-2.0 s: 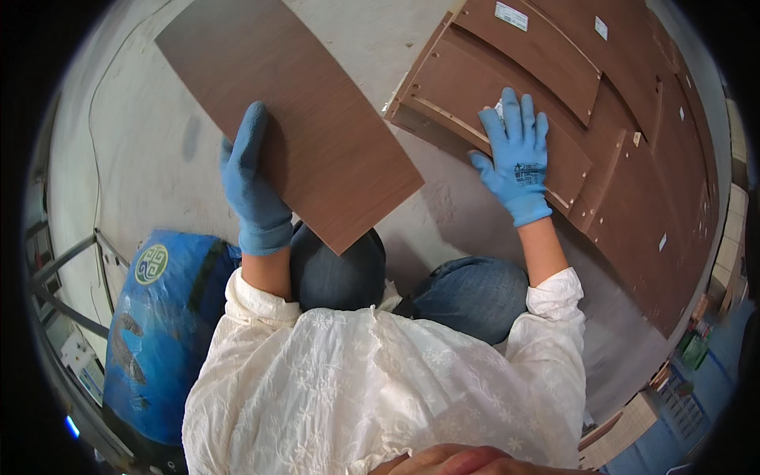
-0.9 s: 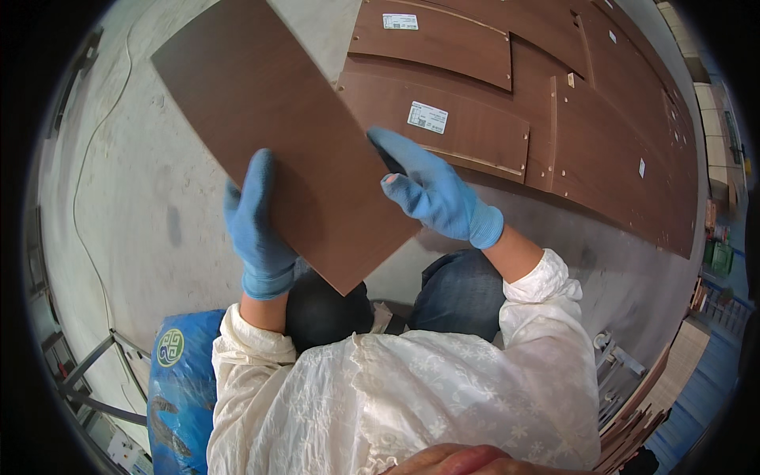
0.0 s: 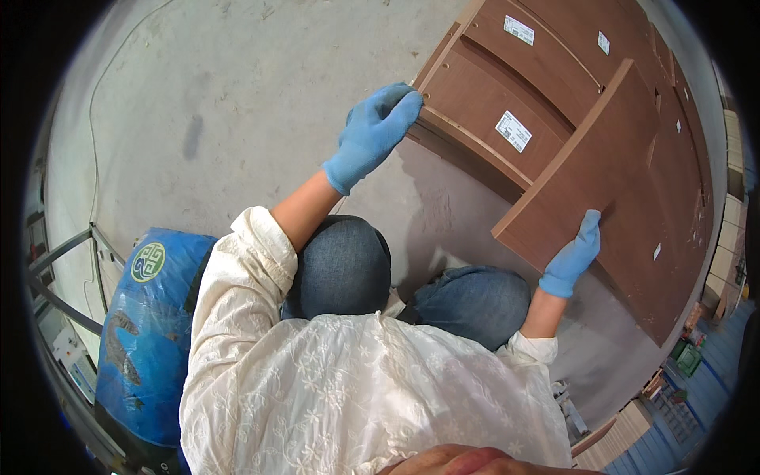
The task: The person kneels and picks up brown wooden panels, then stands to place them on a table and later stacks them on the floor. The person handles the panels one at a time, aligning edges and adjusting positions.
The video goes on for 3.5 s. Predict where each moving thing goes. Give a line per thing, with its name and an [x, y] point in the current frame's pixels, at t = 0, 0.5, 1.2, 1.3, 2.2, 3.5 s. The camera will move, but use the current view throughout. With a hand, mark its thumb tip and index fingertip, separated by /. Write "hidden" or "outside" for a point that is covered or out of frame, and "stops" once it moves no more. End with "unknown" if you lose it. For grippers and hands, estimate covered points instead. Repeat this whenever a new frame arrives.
small plain brown panel: [584, 176] [590, 162] [567, 133] [568, 132] [576, 137] [578, 139]
left hand: [416, 104]/[413, 96] [476, 159]/[491, 109] [433, 64]/[409, 17] [451, 112]/[450, 58] [407, 105]/[404, 90] [420, 129]/[423, 96]
right hand: [598, 214]/[585, 197] [600, 198]/[591, 182] [586, 164]/[574, 156] [587, 162]/[574, 153] [591, 162]/[582, 151] [591, 164]/[581, 152]

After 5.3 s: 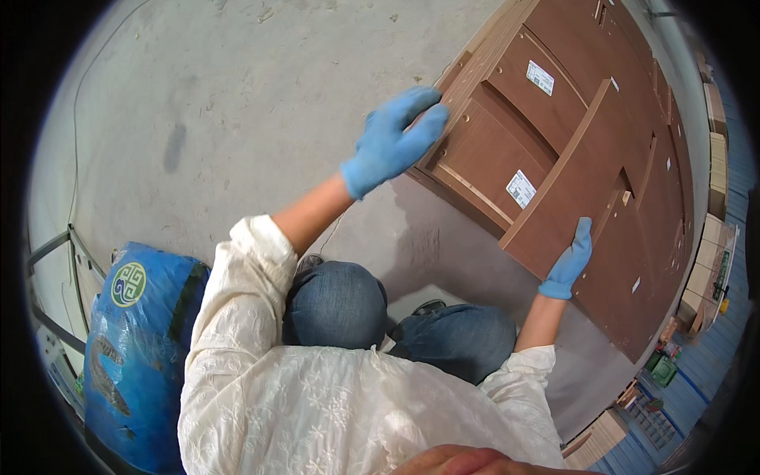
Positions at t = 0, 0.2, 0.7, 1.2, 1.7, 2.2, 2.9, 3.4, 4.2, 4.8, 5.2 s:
small plain brown panel: hidden [573, 186] [567, 185] [569, 183] [568, 177] [567, 178] [567, 178] [573, 189] outside hidden outside
left hand: [442, 124]/[440, 103] [485, 91]/[463, 81] [501, 74]/[480, 90] [503, 75]/[480, 84] [514, 45]/[503, 42] [510, 41]/[504, 46] [492, 73]/[469, 82] [472, 64]/[451, 56] outside unknown

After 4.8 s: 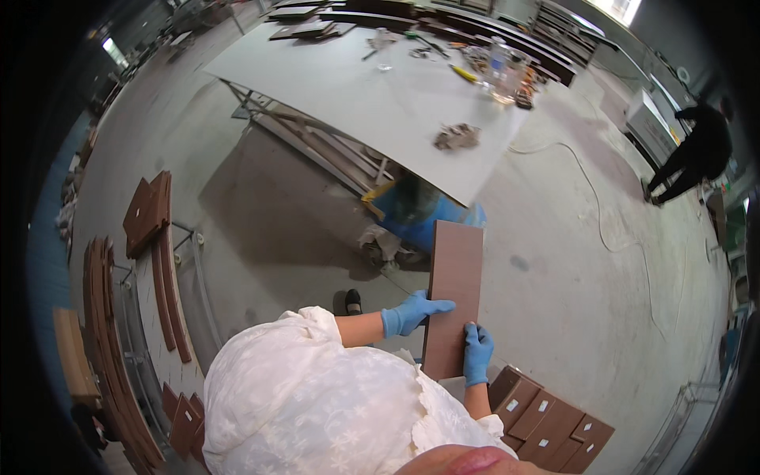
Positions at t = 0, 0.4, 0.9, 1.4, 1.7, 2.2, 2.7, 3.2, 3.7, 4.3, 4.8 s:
small plain brown panel: [454, 299] [295, 189] [263, 110] [255, 61] [263, 47] [278, 37] [280, 34] [280, 32] [290, 33] [289, 30] [294, 27]
left hand: [453, 304]/[453, 297] [298, 206]/[312, 207] [267, 125]/[276, 127] [253, 75]/[258, 76] [256, 54]/[262, 55] [273, 38]/[278, 41] [275, 37]/[280, 39] [280, 35]/[281, 37] [291, 36]/[293, 38] [286, 42]/[285, 44] [290, 40]/[291, 41]
right hand: [470, 323]/[465, 334] [338, 213]/[342, 215] [295, 123]/[300, 128] [308, 66]/[314, 67] [304, 70]/[320, 67] unknown

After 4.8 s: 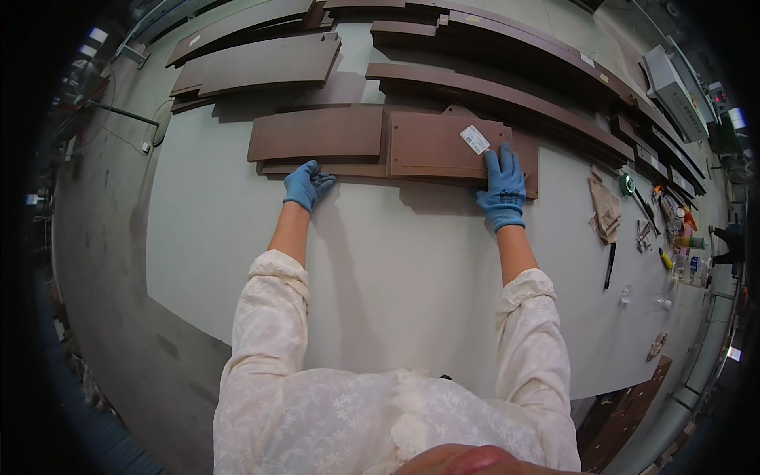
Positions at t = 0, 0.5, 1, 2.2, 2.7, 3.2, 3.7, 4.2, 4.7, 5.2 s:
black marker pen: [609, 266] [609, 266] [609, 266] [616, 256] [649, 269] hidden hidden hidden hidden hidden
left hand: [311, 161]/[316, 164] [305, 155]/[311, 159] [488, 275]/[484, 243] [508, 292]/[510, 261] [513, 271]/[510, 239] [537, 341]/[555, 326] [486, 454]/[491, 447] [492, 465]/[497, 458] outside outside/[362, 470]
right hand: [482, 191]/[488, 153] [468, 196]/[490, 170] [599, 303]/[614, 315] [595, 258]/[596, 261] [575, 323]/[585, 317] [411, 469]/[403, 461] outside/[378, 472] [405, 468]/[399, 457] [366, 421]/[371, 409] [297, 432]/[301, 423]

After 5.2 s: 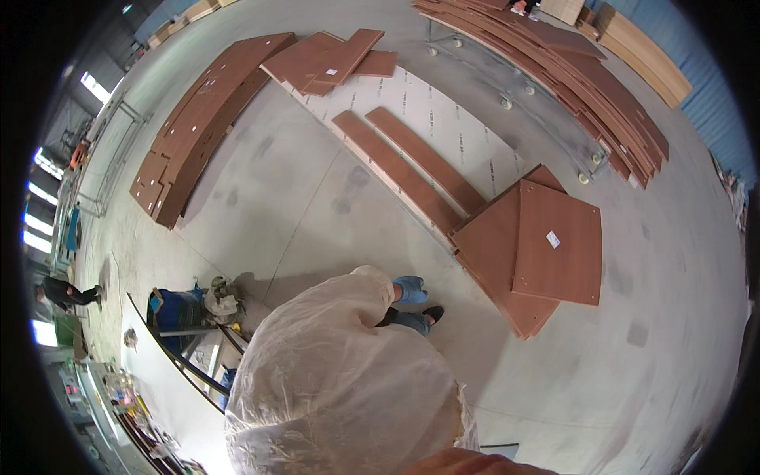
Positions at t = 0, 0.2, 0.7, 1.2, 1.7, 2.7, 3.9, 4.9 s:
left hand: [425, 296]/[418, 288] [461, 301]/[453, 295] [462, 342]/[453, 343] [396, 380]/[388, 382] [373, 368]/[369, 372] [277, 302]/[280, 309] [235, 181]/[238, 188] [247, 118]/[249, 124]
right hand: [472, 384]/[463, 391] [490, 377]/[482, 385] [528, 369]/[522, 377] [512, 369]/[508, 376] [500, 359]/[499, 365] [398, 257]/[402, 262] [315, 128]/[318, 133] [355, 102]/[369, 109]

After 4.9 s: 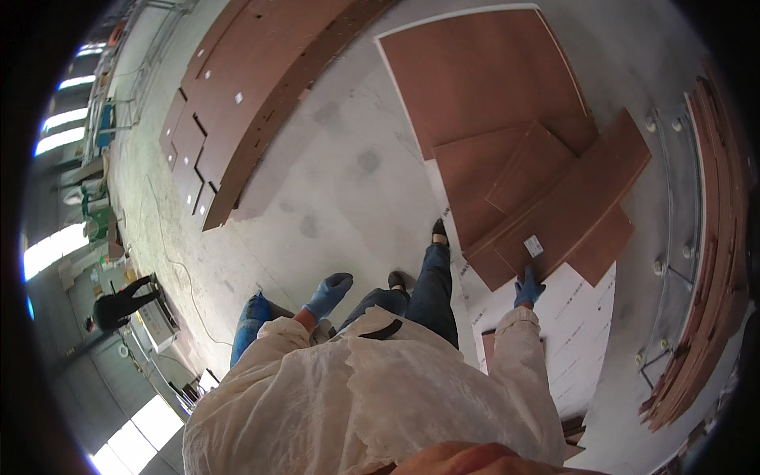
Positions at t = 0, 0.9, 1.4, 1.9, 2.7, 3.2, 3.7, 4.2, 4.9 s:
long grooved brown panels with label: [572, 202] [558, 198] [562, 186] [451, 162] [255, 192] [246, 145] [223, 122] [192, 126] [199, 102]
left hand: [350, 280]/[351, 278] [462, 219]/[445, 222] [495, 211]/[500, 204] [330, 234]/[342, 191] [199, 257]/[200, 249] [210, 143]/[192, 123] [180, 237]/[180, 244] [173, 169]/[172, 171] [200, 208]/[216, 215]
right hand: [530, 267]/[539, 277] [510, 247]/[501, 255] [514, 247]/[505, 251] [567, 200]/[533, 177] [271, 207]/[271, 189] [233, 180]/[234, 171] [207, 133]/[209, 128] [185, 131]/[187, 126] [179, 97]/[180, 94]

